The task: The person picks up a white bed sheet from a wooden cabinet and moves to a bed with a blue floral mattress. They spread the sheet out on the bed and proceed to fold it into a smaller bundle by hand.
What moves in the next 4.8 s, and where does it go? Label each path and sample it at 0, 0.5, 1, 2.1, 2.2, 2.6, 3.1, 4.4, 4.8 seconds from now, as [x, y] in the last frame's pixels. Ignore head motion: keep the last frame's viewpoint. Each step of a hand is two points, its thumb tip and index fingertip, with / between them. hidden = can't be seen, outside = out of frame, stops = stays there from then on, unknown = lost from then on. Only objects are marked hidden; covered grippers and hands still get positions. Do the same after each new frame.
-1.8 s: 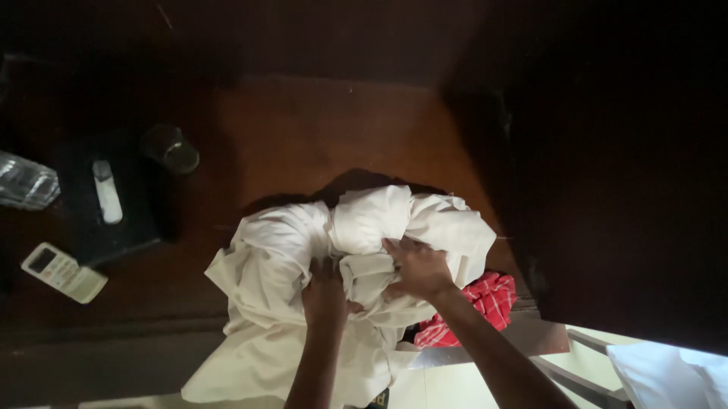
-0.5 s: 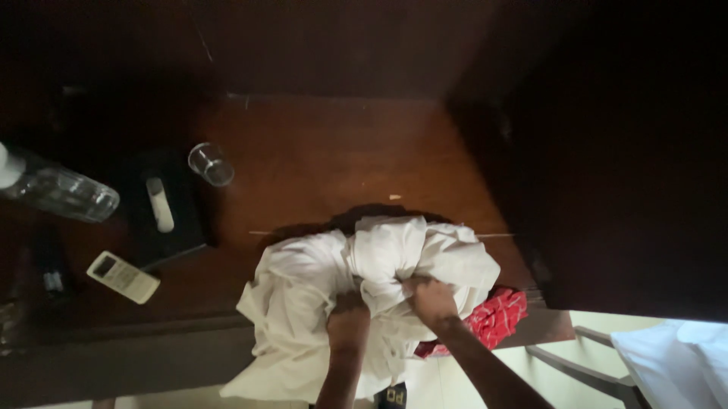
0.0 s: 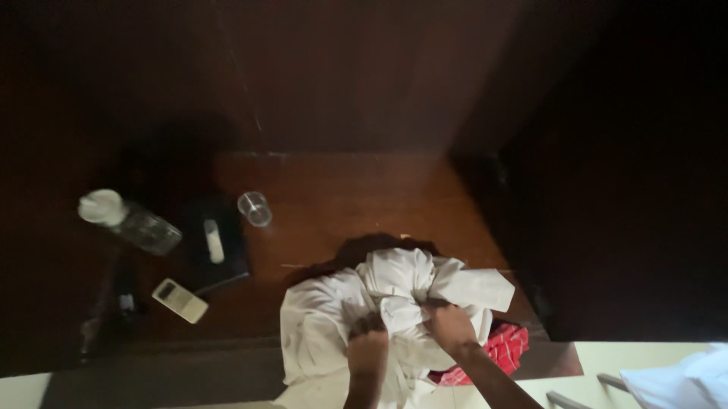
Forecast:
white bed sheet: [381, 322] [378, 311] [380, 296] [391, 284] [392, 287] [369, 324] outside outside outside
left hand: [377, 331]/[375, 327] [350, 312]/[353, 320] [350, 299]/[349, 295] [359, 314]/[349, 298] [358, 316]/[348, 296] [334, 360]/[320, 340] outside outside outside
right hand: [426, 321]/[424, 309] [413, 306]/[408, 292] [417, 284]/[410, 270] [418, 244]/[399, 236] [414, 242]/[393, 236] [384, 271]/[361, 267] [329, 369]/[303, 376] outside outside

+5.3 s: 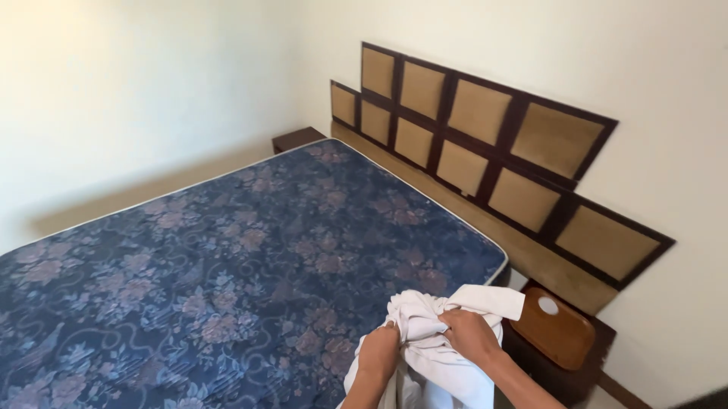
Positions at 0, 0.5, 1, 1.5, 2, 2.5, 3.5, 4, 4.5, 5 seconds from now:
white bed sheet: [423, 350] [387, 309] [356, 278] [304, 249] [287, 251] [294, 279] [306, 317] [304, 327] [305, 333] [307, 336]
left hand: [390, 337]/[392, 331] [351, 302]/[352, 299] [317, 255]/[317, 260] [261, 233]/[260, 231] [254, 239]/[253, 232] [271, 283]/[270, 275] [301, 332]/[291, 316] [309, 363]/[277, 344] [314, 369]/[278, 359] [315, 370]/[277, 355]
right hand: [446, 330]/[440, 322] [402, 288]/[394, 283] [365, 242]/[360, 238] [309, 214]/[305, 207] [293, 218]/[290, 213] [307, 257]/[301, 250] [316, 301]/[309, 296] [315, 337]/[300, 306] [317, 347]/[302, 316] [318, 347]/[304, 314]

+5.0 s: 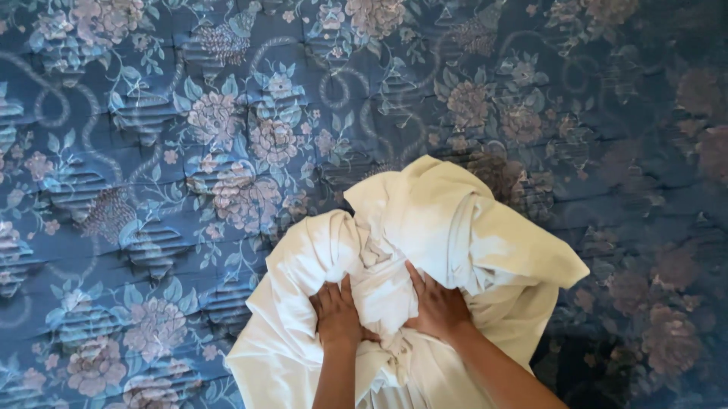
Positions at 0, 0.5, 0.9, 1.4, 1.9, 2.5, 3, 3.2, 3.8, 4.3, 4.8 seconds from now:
white bed sheet: [396, 286] [406, 297] [396, 280] [400, 307] [399, 330] [347, 296] [346, 302] [341, 304] [338, 297] [301, 316] [254, 329]
left hand: [379, 344]/[340, 274] [389, 337]/[357, 285] [366, 334]/[354, 302] [339, 355]/[342, 328] [280, 320]/[273, 299] [194, 328]/[195, 317] [196, 322]/[175, 309] [224, 314]/[172, 307] [249, 321]/[210, 295] [169, 313]/[147, 285] [76, 333]/[70, 311]
right hand: [402, 323]/[411, 256] [416, 321]/[427, 280] [415, 325]/[422, 287] [440, 320]/[425, 294] [386, 269]/[367, 256] [258, 247]/[232, 243] [258, 256]/[235, 250] [273, 260]/[252, 248] [327, 265]/[288, 245] [279, 215]/[221, 184] [172, 224]/[112, 207]

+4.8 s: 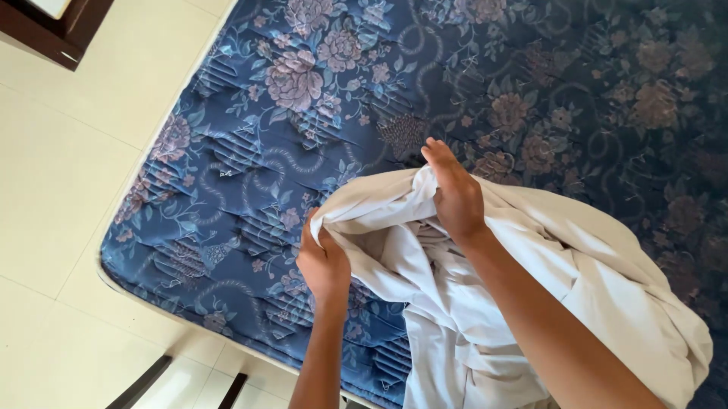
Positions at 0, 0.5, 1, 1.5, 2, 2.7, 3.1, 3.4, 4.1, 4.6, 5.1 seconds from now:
white bed sheet: [500, 290] [501, 286] [494, 280] [503, 284] [504, 279] [509, 308] [509, 322] [510, 322] [511, 295] [510, 285] [546, 340]
left hand: [320, 230]/[315, 210] [388, 253]/[341, 228] [438, 300]/[411, 265] [430, 338]/[416, 300] [414, 327]/[409, 298] [422, 368]/[417, 340] [417, 407]/[410, 376] [419, 403]/[410, 371] [425, 370]/[425, 330] [417, 328]/[419, 308] [427, 335]/[431, 308]
right hand: [447, 179]/[428, 148] [439, 219]/[423, 199] [459, 290]/[454, 266] [449, 344]/[451, 313] [439, 354]/[447, 326] [452, 395]/[450, 366] outside/[439, 402] outside/[446, 403] [460, 384]/[458, 358] [450, 363]/[451, 340] [489, 387]/[505, 376]

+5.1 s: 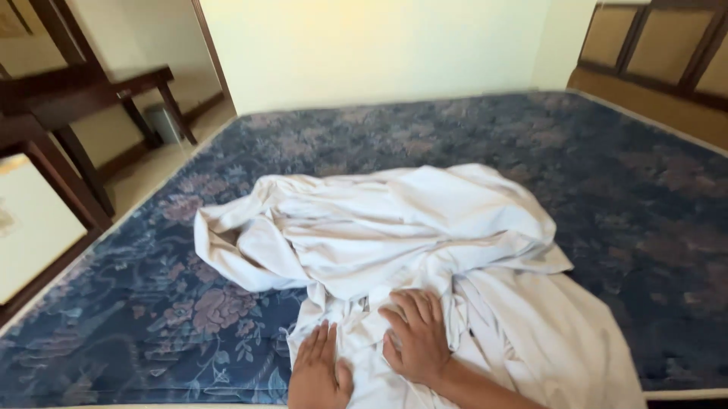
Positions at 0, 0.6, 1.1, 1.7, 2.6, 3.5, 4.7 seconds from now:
white bed sheet: [415, 278] [406, 291] [400, 280] [401, 287] [400, 293] [411, 295] [400, 276]
left hand: [342, 362]/[330, 325] [379, 340]/[367, 305] [390, 327]/[386, 296] [388, 325]/[385, 294] [397, 329]/[393, 306] [401, 328]/[398, 314] [399, 287]/[388, 251]
right hand: [384, 338]/[384, 311] [399, 342]/[389, 318] [423, 316]/[426, 301] [422, 320]/[425, 302] [428, 325]/[427, 305] [430, 326]/[431, 305] [416, 257]/[415, 244]

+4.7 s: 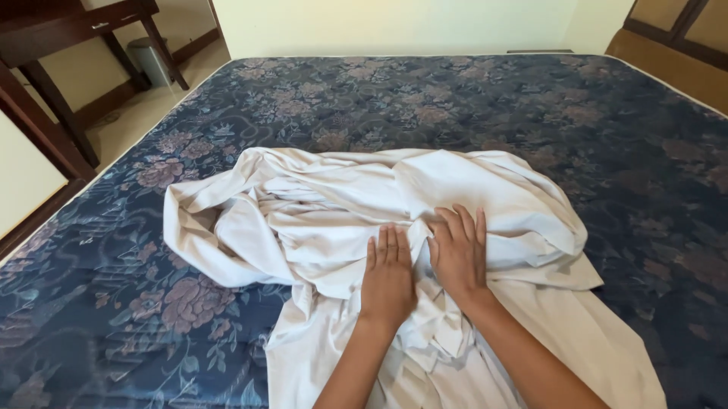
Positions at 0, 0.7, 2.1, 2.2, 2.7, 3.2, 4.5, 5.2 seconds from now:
white bed sheet: [409, 261] [406, 257] [408, 265] [406, 264] [405, 267] [392, 273] [367, 266] [372, 273]
left hand: [407, 273]/[397, 231] [395, 243]/[389, 216] [393, 305]/[388, 260] [393, 302]/[387, 261] [390, 298]/[384, 263] [373, 247]/[375, 241] [376, 204]/[369, 193] [382, 220]/[368, 203]
right hand: [431, 241]/[431, 225] [423, 229]/[427, 218] [415, 315]/[415, 262] [418, 308]/[414, 261] [419, 300]/[413, 258] [402, 243]/[394, 225] [389, 200]/[387, 187] [395, 213]/[389, 205]

